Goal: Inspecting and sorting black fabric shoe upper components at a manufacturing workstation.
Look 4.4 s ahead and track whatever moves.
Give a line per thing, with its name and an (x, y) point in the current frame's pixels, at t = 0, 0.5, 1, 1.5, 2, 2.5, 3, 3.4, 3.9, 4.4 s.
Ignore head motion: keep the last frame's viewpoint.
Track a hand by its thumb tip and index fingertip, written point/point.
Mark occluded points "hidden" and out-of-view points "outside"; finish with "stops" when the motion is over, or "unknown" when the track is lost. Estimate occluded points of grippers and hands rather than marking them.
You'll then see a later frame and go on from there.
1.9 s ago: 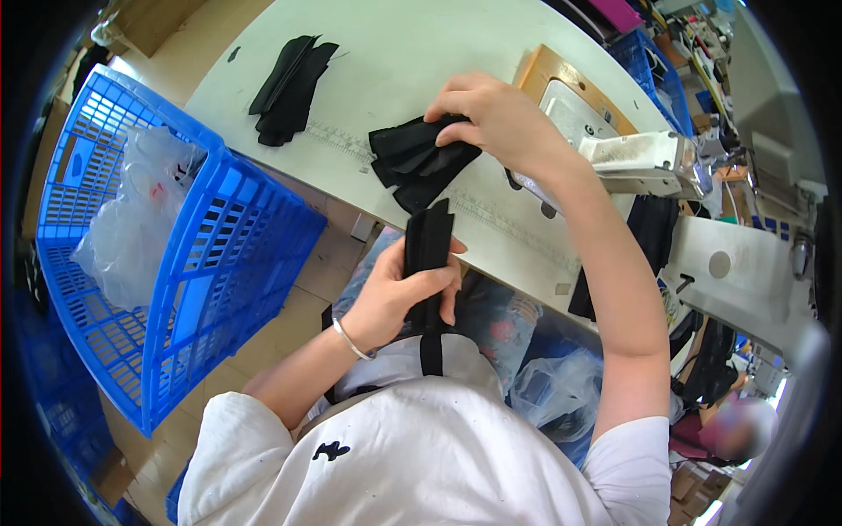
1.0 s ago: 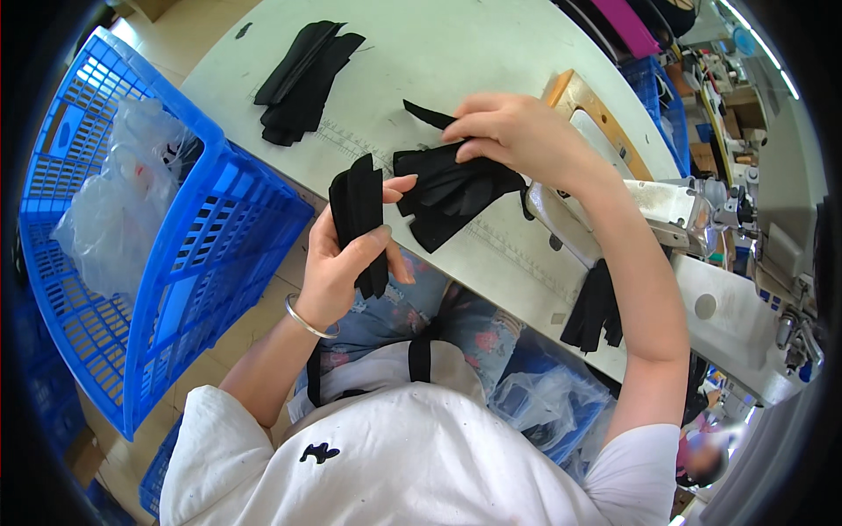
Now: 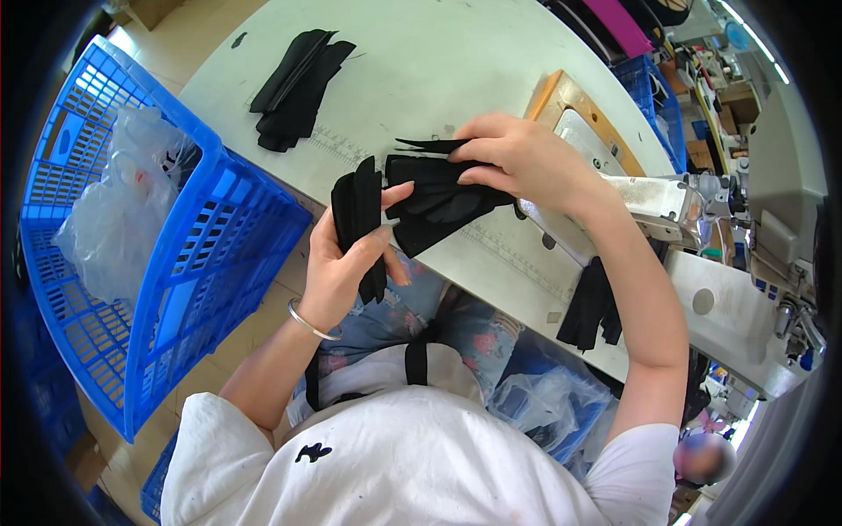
small bundle of black fabric strips: (360, 226) (360, 227) (356, 231) (377, 221) (428, 266) (461, 333) (397, 173) (430, 135) (452, 147) (452, 147)
large stack of black fabric strips: (439, 200) (439, 200) (439, 200) (439, 200) (439, 200) (439, 200) (422, 198) (451, 203) (491, 228) (480, 226)
black fabric strip: (445, 146) (443, 149) (449, 143) (461, 114) (443, 266) hidden hidden hidden hidden hidden
left hand: (381, 234)/(388, 197) (379, 225)/(389, 199) (377, 224)/(384, 192) (390, 202)/(400, 183) (396, 198)/(452, 234) (435, 292)/(450, 265) (397, 169)/(375, 131) (413, 141)/(395, 92) (429, 130)/(399, 75) (420, 104)/(407, 53)
right hand: (466, 173)/(463, 155) (467, 171)/(464, 158) (467, 160)/(460, 159) (476, 132)/(464, 117) (474, 244)/(434, 231) (459, 274)/(442, 209) (450, 210)/(423, 185) (483, 204)/(459, 181) (527, 235)/(515, 213) (518, 240)/(502, 216)

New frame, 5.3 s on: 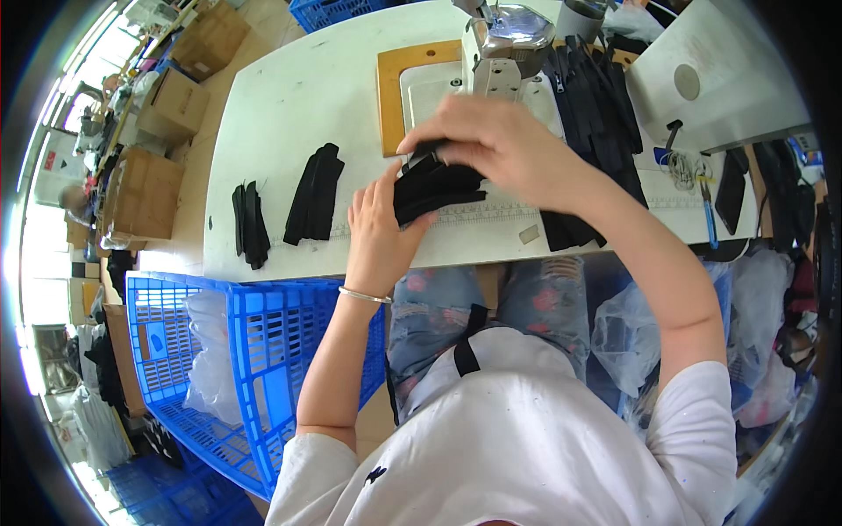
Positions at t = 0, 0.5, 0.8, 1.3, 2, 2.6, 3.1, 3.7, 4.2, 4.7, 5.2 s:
large stack of black fabric strips: (434, 184) (435, 191) (435, 188) (441, 190) (441, 190) (441, 190) (441, 190) (441, 190) (438, 195) (425, 198) (405, 177)
black fabric strip: hidden hidden (453, 226) (469, 231) (464, 239) (462, 240) (462, 240) (466, 241) hidden hidden hidden
left hand: (425, 215)/(400, 164) (420, 227)/(407, 177) (438, 245)/(421, 222) (476, 271)/(466, 249) (430, 279)/(427, 272) (509, 313)/(508, 295) (485, 308)/(493, 294) (454, 261)/(440, 248) (438, 245)/(436, 214) (447, 251)/(444, 219) (458, 268)/(454, 235)
right hand: (438, 143)/(418, 137) (463, 213)/(442, 182) (463, 209)/(450, 182) (477, 211)/(465, 184) (512, 312)/(505, 306) (537, 289)/(534, 290) (546, 297)/(541, 268) (490, 240)/(479, 220) (473, 203)/(462, 179) (482, 229)/(467, 216) (490, 195)/(474, 183)

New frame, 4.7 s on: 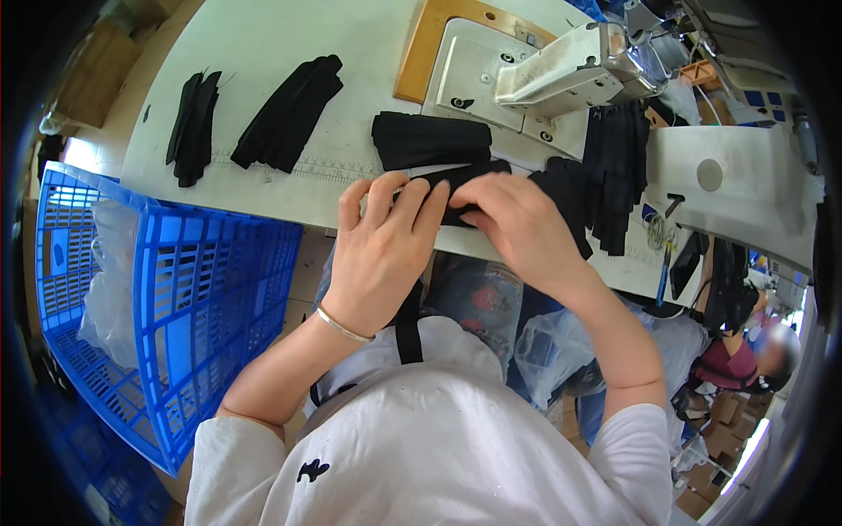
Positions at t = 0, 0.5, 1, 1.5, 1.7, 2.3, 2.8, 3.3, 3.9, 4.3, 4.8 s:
large stack of black fabric strips: (437, 164) (435, 133) (435, 133) (435, 133) (435, 133) (430, 116) (429, 191) (437, 204) (440, 196) (436, 195) (443, 202)
left hand: (425, 228)/(438, 193) (429, 250)/(443, 214) (420, 246)/(429, 224) (416, 247)/(425, 230) (415, 242)/(427, 223) (416, 229)/(427, 199) (417, 225)/(425, 187) (407, 224)/(418, 155) (412, 222)/(399, 138) (417, 220)/(404, 136) (415, 224)/(415, 182)
right hand: (473, 217)/(464, 197) (488, 183)/(477, 165) (471, 197)/(455, 170) (463, 187)/(436, 172) (456, 199)/(429, 184) (462, 134)/(451, 108) (439, 221)/(428, 160) (439, 228)/(432, 176) (467, 170)/(460, 153) (469, 154)/(459, 138) (463, 134)/(452, 113)

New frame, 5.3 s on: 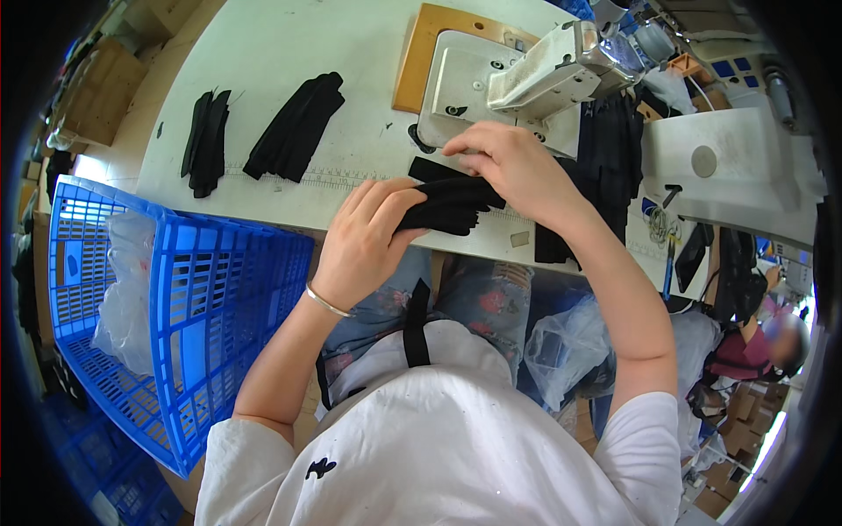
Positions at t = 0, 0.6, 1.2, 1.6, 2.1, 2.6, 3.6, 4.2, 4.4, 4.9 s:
large stack of black fabric strips: (441, 206) (444, 217) (430, 212) (430, 211) (435, 206) (438, 222) (463, 173) stops
left hand: (417, 230)/(416, 198) (413, 241)/(420, 207) (420, 237)/(420, 164) (407, 239)/(423, 170) (413, 233)/(418, 170) (440, 255)/(444, 182) (484, 216)/(478, 188) (484, 227)/(474, 187) stops
right hand: (459, 169)/(450, 157) (456, 139)/(460, 136) (437, 250)/(432, 175) (432, 242)/(434, 173) (440, 239)/(451, 176) (469, 222)/(451, 189) (490, 202)/(495, 186) (479, 210)/(491, 191) (481, 211)/(491, 193) (478, 206)/(498, 186)

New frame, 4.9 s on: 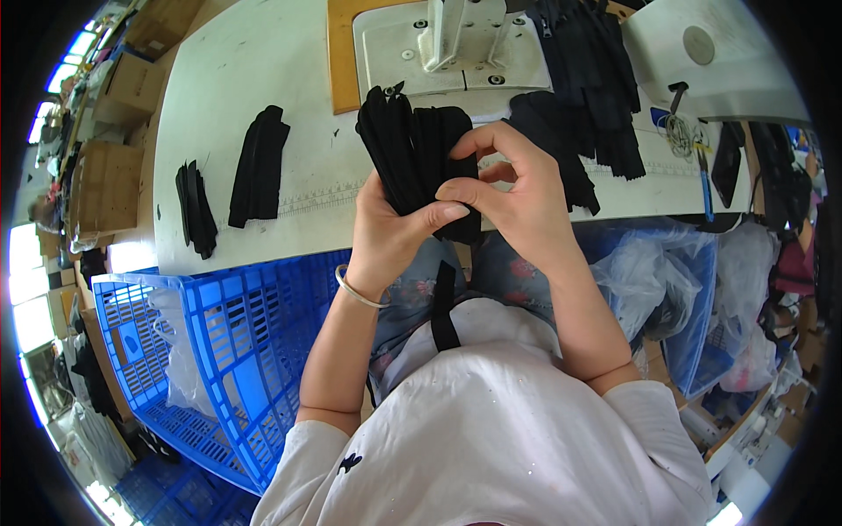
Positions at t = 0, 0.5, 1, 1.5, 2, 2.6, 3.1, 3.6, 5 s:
left hand: (460, 207)/(437, 164) (460, 208)/(436, 161) (459, 211)/(434, 162) (457, 210)/(432, 159) (457, 211)/(435, 160) (456, 217)/(434, 160) (458, 216)/(432, 158) (456, 221)/(435, 158) (472, 229)/(441, 157)
right hand: (442, 183)/(459, 153) (448, 176)/(460, 155) (448, 178)/(463, 154) (438, 183)/(455, 159) (431, 183)/(449, 152) (423, 192)/(447, 150) (430, 183)/(448, 147) (425, 193)/(445, 151) (436, 180)/(449, 155)

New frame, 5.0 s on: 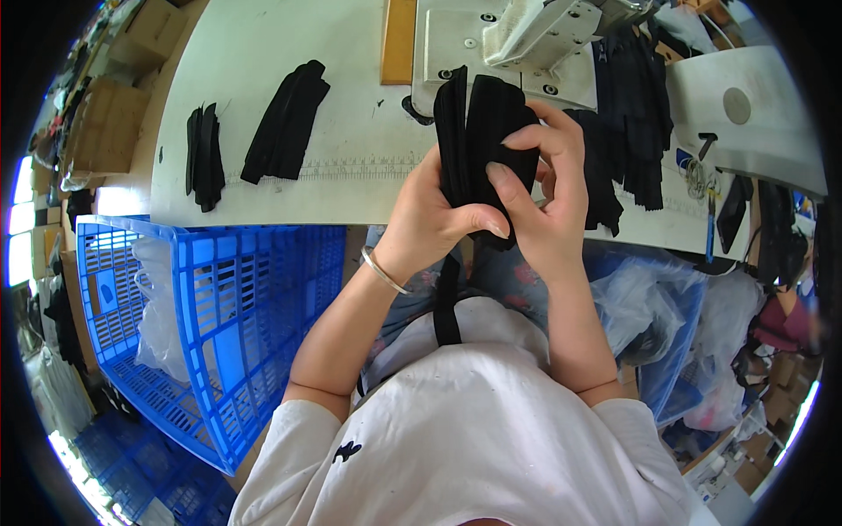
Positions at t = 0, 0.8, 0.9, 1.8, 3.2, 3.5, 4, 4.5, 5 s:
large stack of black fabric strips: (484, 147) (493, 143) (494, 143) (520, 141) (424, 168) (421, 151) (425, 147) (419, 142) (406, 140)
black fabric piece with curved end: hidden hidden hidden (370, 151) (377, 218) (379, 217) (393, 195) (404, 172) (350, 134)
left hand: (513, 227)/(484, 150) (518, 233)/(483, 142) (518, 232)/(483, 141) (398, 147)/(429, 133) (377, 217)/(396, 184) (393, 204)/(398, 186) (394, 183)/(402, 166) (397, 176)/(415, 136) (393, 140)/(397, 123)
right hand: (486, 171)/(504, 150) (468, 189)/(483, 160) (468, 189)/(484, 159) (512, 179)/(527, 111) (435, 267)/(451, 215) (427, 231)/(425, 179) (439, 230)/(452, 166) (433, 207)/(441, 154) (430, 208)/(430, 162)

